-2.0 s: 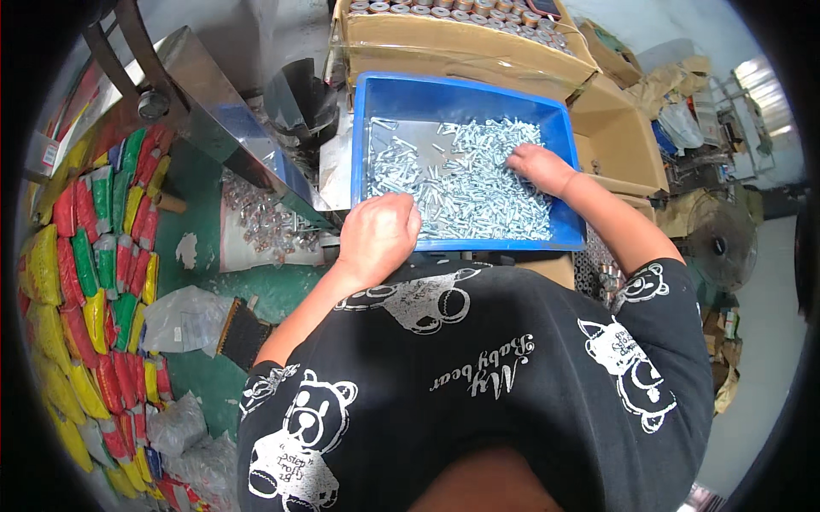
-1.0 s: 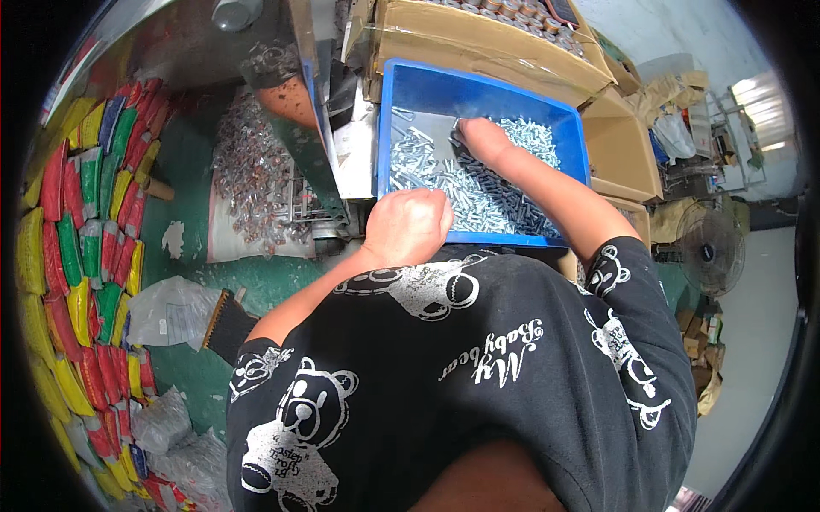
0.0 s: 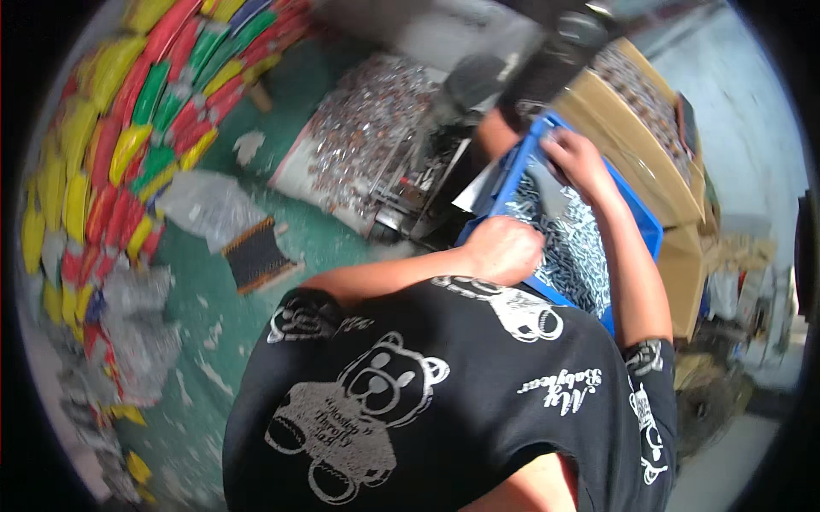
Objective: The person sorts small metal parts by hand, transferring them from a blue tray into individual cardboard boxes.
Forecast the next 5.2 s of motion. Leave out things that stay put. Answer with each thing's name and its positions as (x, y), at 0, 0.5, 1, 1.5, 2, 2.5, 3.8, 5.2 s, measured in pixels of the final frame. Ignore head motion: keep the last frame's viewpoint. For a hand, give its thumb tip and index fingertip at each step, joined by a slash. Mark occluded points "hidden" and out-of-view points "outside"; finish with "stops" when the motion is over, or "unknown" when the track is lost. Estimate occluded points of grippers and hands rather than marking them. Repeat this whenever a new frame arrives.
handful of small metal spacers: hidden hidden hidden (667, 311) (684, 284) (700, 251) hidden hidden
left hand: (535, 255)/(523, 254) (521, 245)/(507, 242) (510, 228)/(503, 220) (509, 235)/(503, 232) (504, 248)/(499, 247) (515, 246)/(506, 250) (529, 246)/(514, 247) (528, 242)/(512, 243)
right hand: (542, 142)/(548, 154) (623, 241)/(619, 227) (617, 373)/(617, 370) (667, 309)/(662, 305) (617, 223)/(614, 218) (701, 234)/(695, 226) (573, 200)/(570, 183) (600, 194)/(590, 193)

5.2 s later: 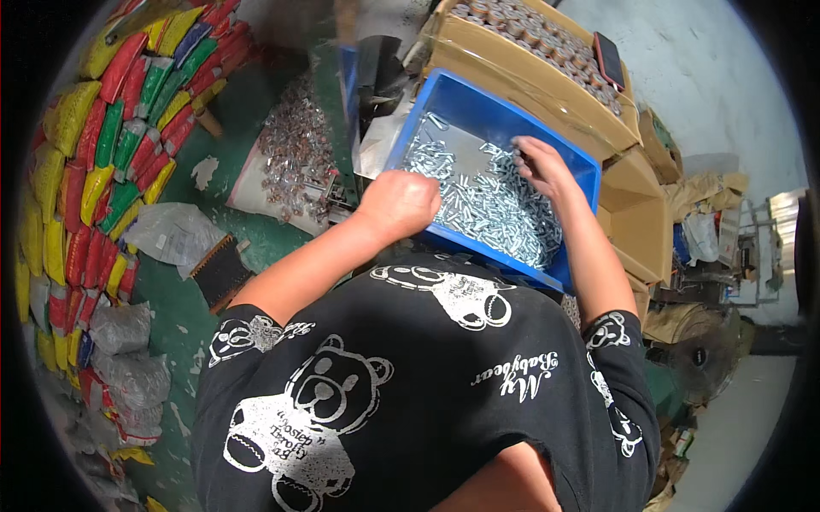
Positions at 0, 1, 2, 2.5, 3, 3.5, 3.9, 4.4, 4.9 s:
handful of silver screws: (520, 157) (455, 88) hidden hidden hidden hidden hidden hidden hidden
handful of round metal spacers: hidden hidden hidden hidden (574, 193) (574, 125) (565, 44) (448, 79) hidden
left hand: (434, 195)/(419, 200) (442, 205)/(429, 209) (417, 188)/(402, 193) (404, 192)/(398, 195) (414, 200)/(410, 201) (432, 202)/(417, 207) (436, 203)/(422, 208) (438, 198)/(424, 203) (426, 185)/(411, 187)
right hand: (514, 138)/(506, 141) (457, 86)/(458, 72) (613, 301)/(612, 301) (545, 180)/(544, 176) (578, 181)/(574, 181) (552, 62)/(564, 63) (549, 43)/(561, 54) (446, 87)/(446, 71) (505, 214)/(501, 198)

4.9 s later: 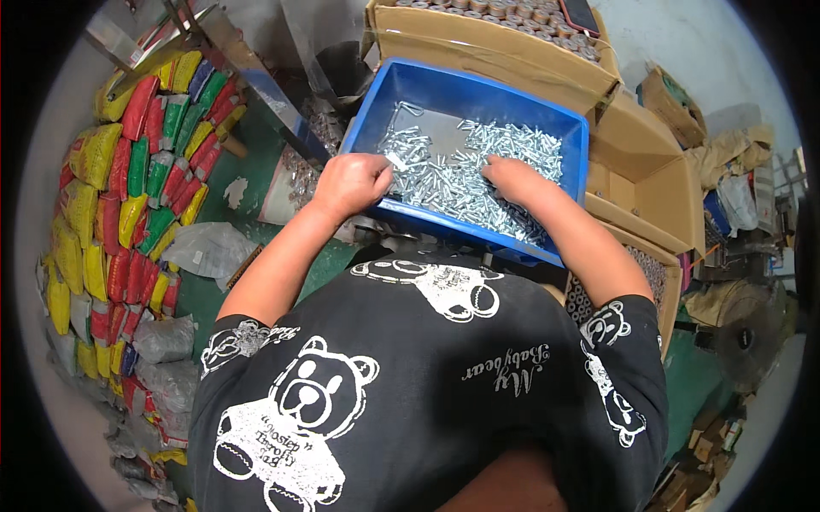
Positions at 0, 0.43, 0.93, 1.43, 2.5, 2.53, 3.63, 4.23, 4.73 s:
left hand: (388, 170)/(377, 175) (388, 173)/(378, 177) (399, 176)/(389, 184) (405, 183)/(396, 193) (407, 185)/(398, 193) (407, 186)/(399, 193) (384, 176)/(372, 182) (383, 173)/(372, 178) (371, 176)/(363, 183)
right hand: (497, 193)/(490, 176) (491, 169)/(491, 164) (512, 147)/(510, 147) (432, 119)/(435, 119) (455, 166)/(458, 168) (456, 166)/(459, 168) (568, 179)/(561, 169) (602, 304)/(603, 303) (614, 165)/(608, 162)

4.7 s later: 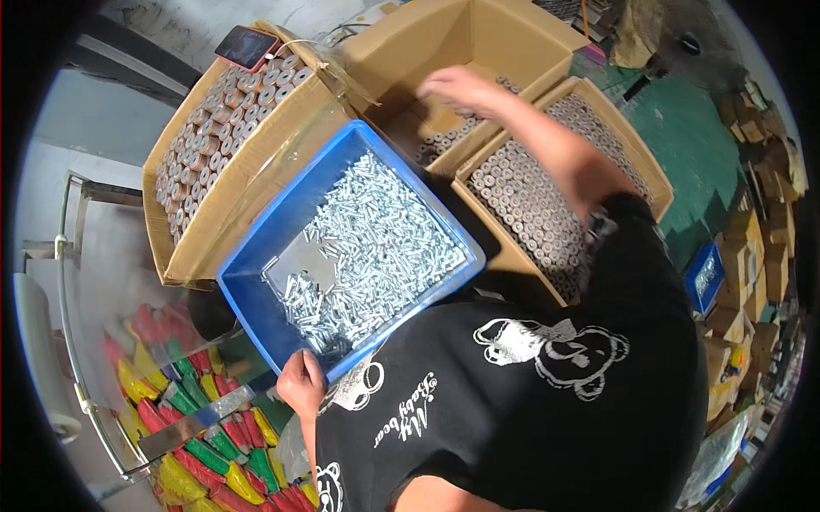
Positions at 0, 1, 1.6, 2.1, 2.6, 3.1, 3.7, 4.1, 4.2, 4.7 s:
handful of round metal spacers: hidden (404, 89) (299, 97) (218, 117) (208, 285) hidden hidden hidden hidden hidden
left hand: (304, 353)/(307, 359) (315, 353)/(316, 363) (322, 344)/(325, 355) (322, 340)/(324, 350) (317, 337)/(321, 345) (306, 340)/(307, 345) (305, 341)/(305, 349) (309, 340)/(312, 348) (310, 340)/(314, 348) (314, 341)/(319, 350)
right hand: (430, 91)/(425, 93) (409, 92)/(411, 98) (230, 132)/(214, 119) (219, 127)/(216, 105) (214, 295)/(205, 278) (386, 302)/(370, 315) (366, 233)/(357, 238) (379, 299)/(363, 308) (369, 287)/(354, 292) (362, 213)/(352, 214)

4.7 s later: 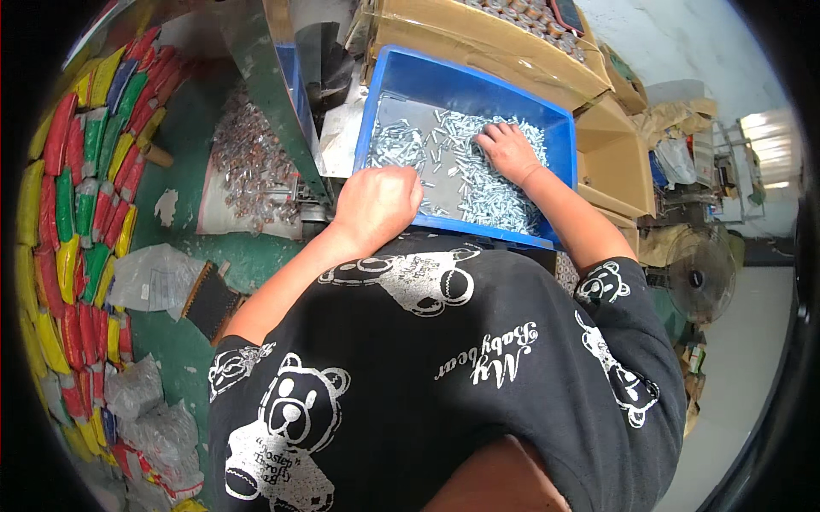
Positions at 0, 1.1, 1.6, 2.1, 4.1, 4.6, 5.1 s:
left hand: (418, 181)/(402, 192) (423, 189)/(405, 197) (419, 192)/(403, 199) (426, 191)/(409, 198) (381, 194)/(376, 198) (394, 192)/(384, 202) (416, 194)/(401, 201)
right hand: (489, 150)/(480, 142) (519, 153)/(522, 152) (517, 96)/(507, 98) (359, 21)/(352, 32) (509, 168)/(509, 165) (623, 92)/(610, 93) outside

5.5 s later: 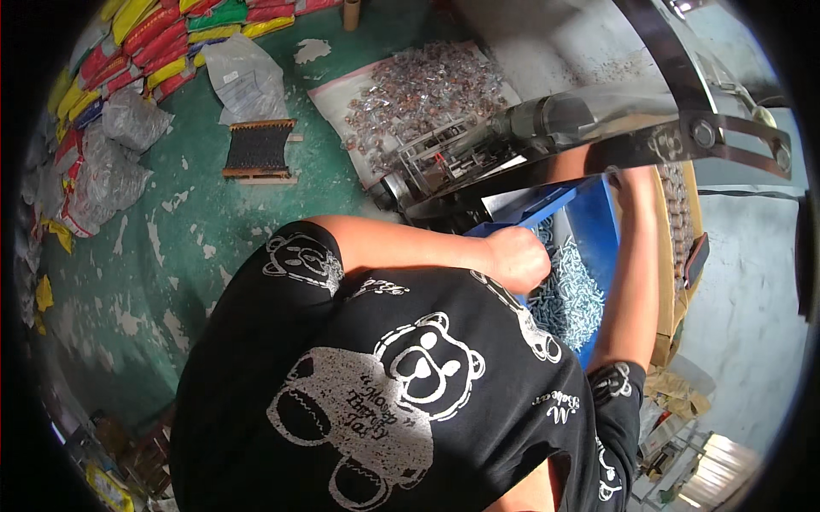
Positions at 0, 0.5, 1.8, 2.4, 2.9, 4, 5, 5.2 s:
left hand: (532, 280)/(523, 274) (528, 260)/(514, 253) (533, 267)/(517, 261) (534, 285)/(525, 280) (530, 280)/(516, 273) (525, 250)/(512, 239) (507, 248)/(500, 247) (511, 256)/(505, 255)
right hand: (620, 139)/(612, 143) (559, 311)/(565, 295) (551, 221)/(555, 214) (548, 226)/(556, 227) (592, 152)/(588, 157) (510, 417)/(513, 415) (552, 314)/(550, 315) (591, 316)/(587, 318)

